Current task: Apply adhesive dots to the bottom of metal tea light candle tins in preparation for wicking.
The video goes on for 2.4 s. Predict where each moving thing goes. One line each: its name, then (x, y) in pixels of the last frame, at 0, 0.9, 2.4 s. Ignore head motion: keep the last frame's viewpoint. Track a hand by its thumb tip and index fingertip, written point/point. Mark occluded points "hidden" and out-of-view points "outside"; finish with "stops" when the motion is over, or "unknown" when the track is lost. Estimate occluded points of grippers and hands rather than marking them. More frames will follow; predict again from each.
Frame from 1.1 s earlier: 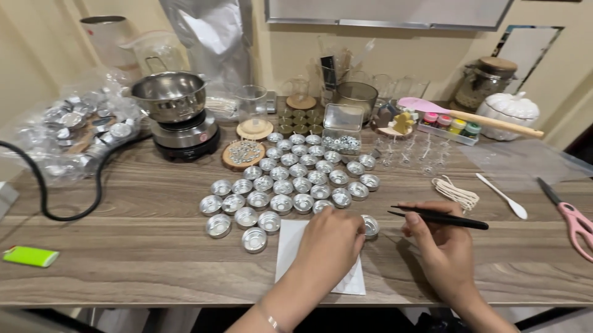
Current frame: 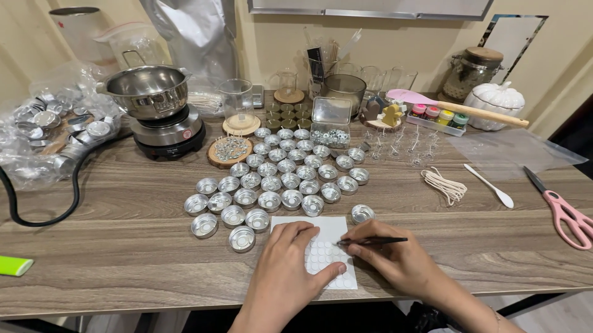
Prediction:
black tweezers: (372, 240) (399, 224) (355, 164)
round silver tea light tin: (362, 215) (359, 218) (170, 223)
left hand: (341, 271)/(313, 227) (362, 239)/(352, 212) (50, 129)/(51, 128)
right hand: (354, 250)/(352, 241) (379, 232)/(377, 222) (330, 175)/(332, 165)

